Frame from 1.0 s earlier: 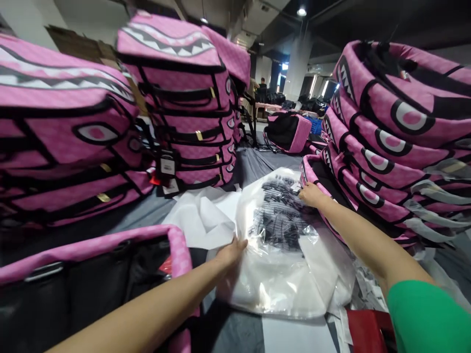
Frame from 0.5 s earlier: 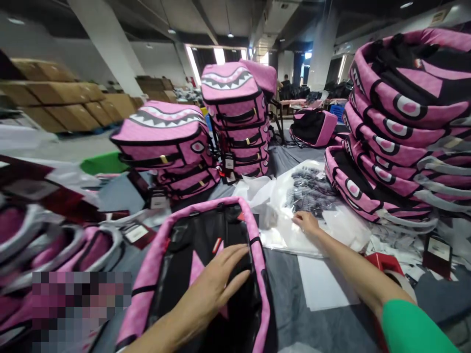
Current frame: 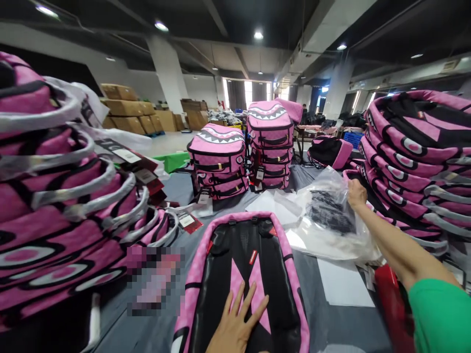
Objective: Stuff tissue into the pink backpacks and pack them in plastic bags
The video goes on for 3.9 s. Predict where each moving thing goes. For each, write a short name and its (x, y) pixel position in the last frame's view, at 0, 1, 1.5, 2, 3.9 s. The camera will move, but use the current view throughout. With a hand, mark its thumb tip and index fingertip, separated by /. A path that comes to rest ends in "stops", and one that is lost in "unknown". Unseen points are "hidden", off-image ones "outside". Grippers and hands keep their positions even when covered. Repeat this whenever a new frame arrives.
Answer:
pink shark backpack: (243, 289) (244, 336) outside outside (245, 298)
clear plastic bag: (311, 229) (255, 279) (254, 280) (251, 288) (238, 193)
left hand: (262, 352)/(266, 301) (233, 293)/(218, 276) (248, 276)/(256, 260) (153, 328)/(179, 297) (207, 235)/(206, 241)

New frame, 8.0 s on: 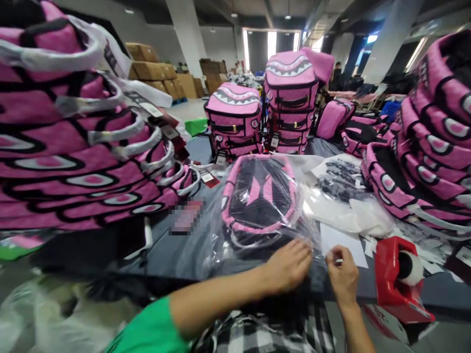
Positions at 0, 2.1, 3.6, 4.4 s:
clear plastic bag: (261, 211) (261, 236) (248, 233) (254, 225)
left hand: (300, 278)/(309, 269) (170, 270)/(179, 270) (241, 295)/(239, 284) (237, 258)/(231, 270)
right hand: (330, 249)/(331, 253) (333, 268)/(334, 271) (322, 246)/(323, 253) (335, 258)/(333, 263)

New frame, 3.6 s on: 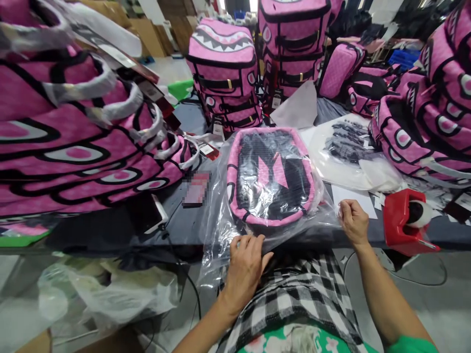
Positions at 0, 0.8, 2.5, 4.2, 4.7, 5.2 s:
clear plastic bag: (266, 196) (271, 189) (268, 187) (272, 186) (271, 187) (273, 183)
left hand: (269, 247)/(266, 239) (260, 218)/(255, 229) (261, 217)/(254, 229) (238, 217)/(237, 222) stops
right hand: (342, 202)/(340, 208) (354, 211)/(349, 216) (402, 251)/(416, 269) (323, 224)/(324, 216) unknown

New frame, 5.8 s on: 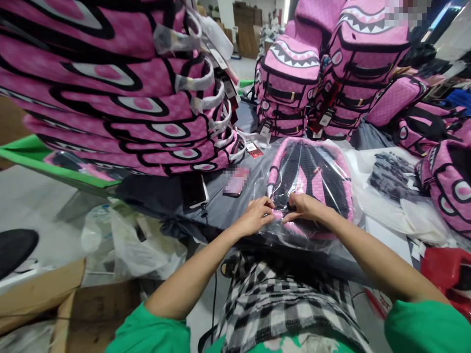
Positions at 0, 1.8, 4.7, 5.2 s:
white tissue paper sheets: (347, 152) (347, 152) (314, 154) (314, 160)
left hand: (274, 218)/(273, 222) (279, 49)/(244, 27) (331, 164)/(329, 163) (337, 177)/(337, 165)

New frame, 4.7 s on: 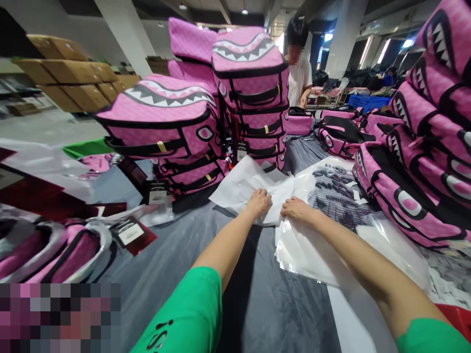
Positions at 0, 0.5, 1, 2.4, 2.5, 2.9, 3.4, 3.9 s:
stack of printed plastic bags: (342, 221) (345, 220) (352, 223) (352, 220) (353, 220) (349, 224) (341, 219) (339, 217)
white tissue paper sheets: (250, 191) (253, 198) (271, 198) (268, 204) (271, 207) (256, 209) stops
left hand: (269, 202)/(270, 199) (283, 217)/(279, 199) (305, 218)/(295, 199) (304, 216)/(306, 205) (311, 217)/(311, 206) (289, 216)/(292, 209) (290, 214)/(292, 203) (291, 214)/(292, 202)
right hand: (286, 217)/(286, 219) (306, 213)/(304, 218) (327, 185)/(332, 191) (346, 202)/(346, 201) (355, 197)/(355, 196) (321, 229)/(307, 226) (315, 246)/(311, 252) (311, 248)/(310, 250)

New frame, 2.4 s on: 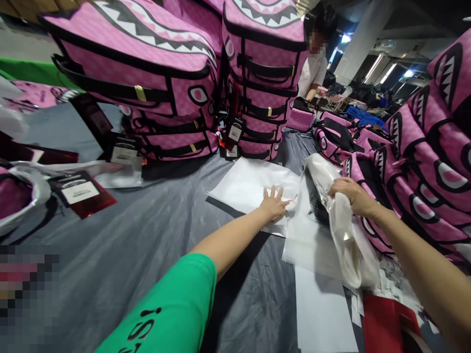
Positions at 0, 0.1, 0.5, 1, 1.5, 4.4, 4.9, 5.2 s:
stack of printed plastic bags: (331, 221) (332, 221) (327, 224) (322, 219) (321, 216) (332, 237) stops
white tissue paper sheets: (254, 192) (257, 196) (241, 195) (239, 194) (240, 194) (262, 187) stops
left hand: (286, 210)/(290, 200) (293, 212)/(295, 201) (272, 208)/(276, 202) (274, 206)/(277, 196) (274, 206)/(277, 195) outside unknown
right hand: (331, 204)/(330, 202) (340, 201)/(340, 200) (300, 225)/(288, 219) (292, 239)/(287, 245) (288, 241)/(286, 242) unknown

